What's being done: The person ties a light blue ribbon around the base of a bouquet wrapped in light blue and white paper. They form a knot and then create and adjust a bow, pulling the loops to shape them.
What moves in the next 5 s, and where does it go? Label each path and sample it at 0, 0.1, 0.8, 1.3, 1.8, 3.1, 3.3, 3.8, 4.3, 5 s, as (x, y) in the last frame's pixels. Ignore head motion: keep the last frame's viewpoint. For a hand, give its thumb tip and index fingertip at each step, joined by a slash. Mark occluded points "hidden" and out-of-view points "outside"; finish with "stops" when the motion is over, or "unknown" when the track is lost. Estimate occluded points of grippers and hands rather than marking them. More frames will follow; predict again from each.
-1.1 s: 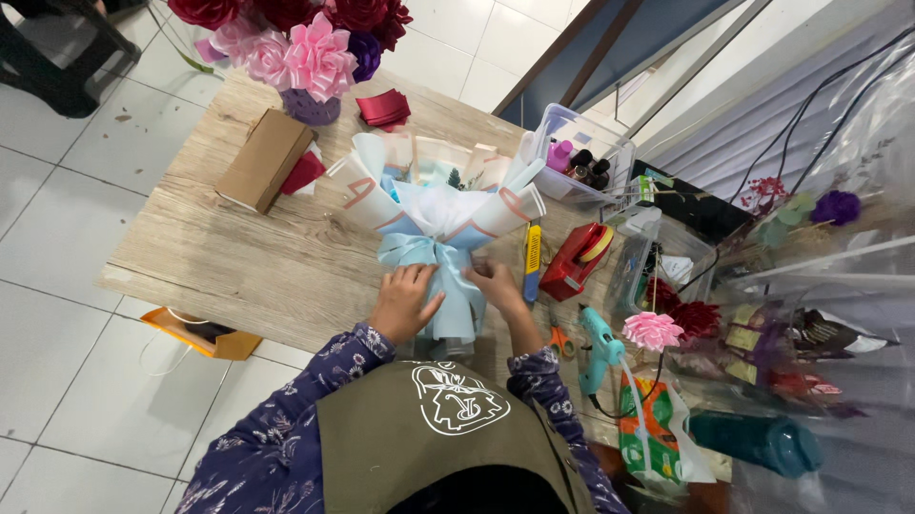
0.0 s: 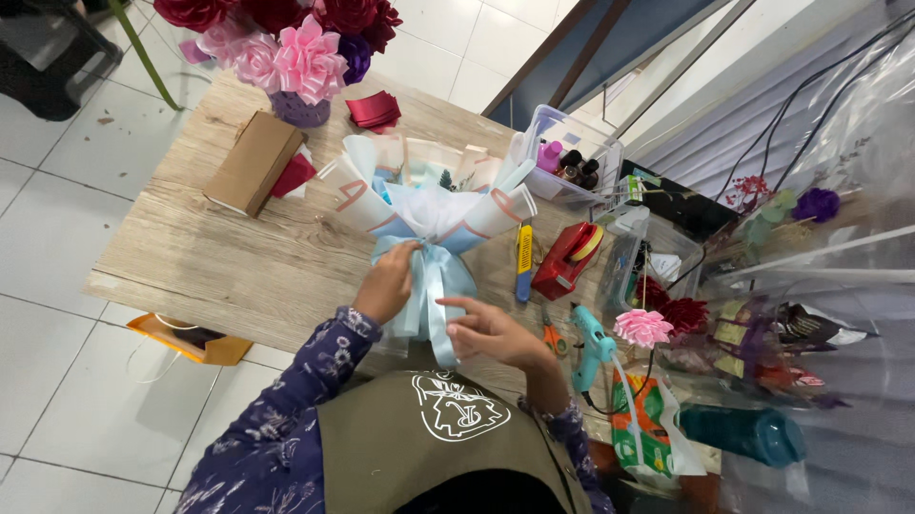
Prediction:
light blue ribbon: (427, 253) (427, 252) (420, 255) (412, 269) (414, 262) (438, 246) (437, 248) (438, 248) (430, 243) (421, 245)
left hand: (406, 269)/(423, 246) (390, 277)/(405, 259) (414, 278)/(396, 255) (387, 360)/(388, 335) (386, 316)/(377, 320) (434, 245)/(433, 237) (430, 258)/(432, 240) (430, 259)/(431, 238) (419, 256)/(430, 239) (392, 264)/(383, 260)
right hand: (450, 332)/(437, 301) (463, 340)/(444, 316) (436, 329)/(438, 308) (431, 360)/(428, 340) (453, 313)/(453, 306) (450, 291)/(442, 272) (446, 290)/(441, 276) (436, 290)/(439, 278) (465, 275)/(481, 258) (436, 264)/(437, 269)

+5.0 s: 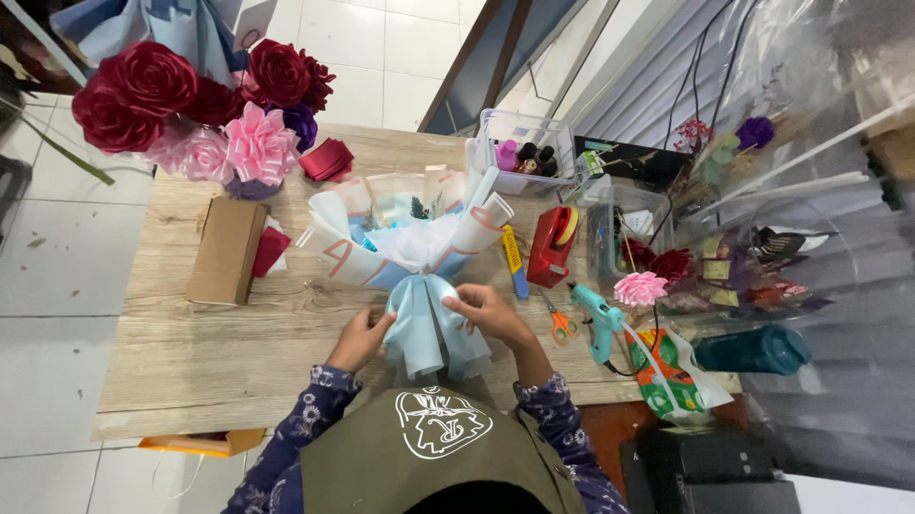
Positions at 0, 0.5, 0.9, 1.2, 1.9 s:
left hand: (399, 312)/(386, 309) (329, 283)/(339, 285) (290, 233)/(316, 242) (287, 232)/(316, 231) (287, 210)/(324, 209)
right hand: (443, 301)/(444, 305) (500, 259)/(493, 266) (524, 200)/(487, 218) (528, 186)/(482, 202) (543, 172)/(493, 182)

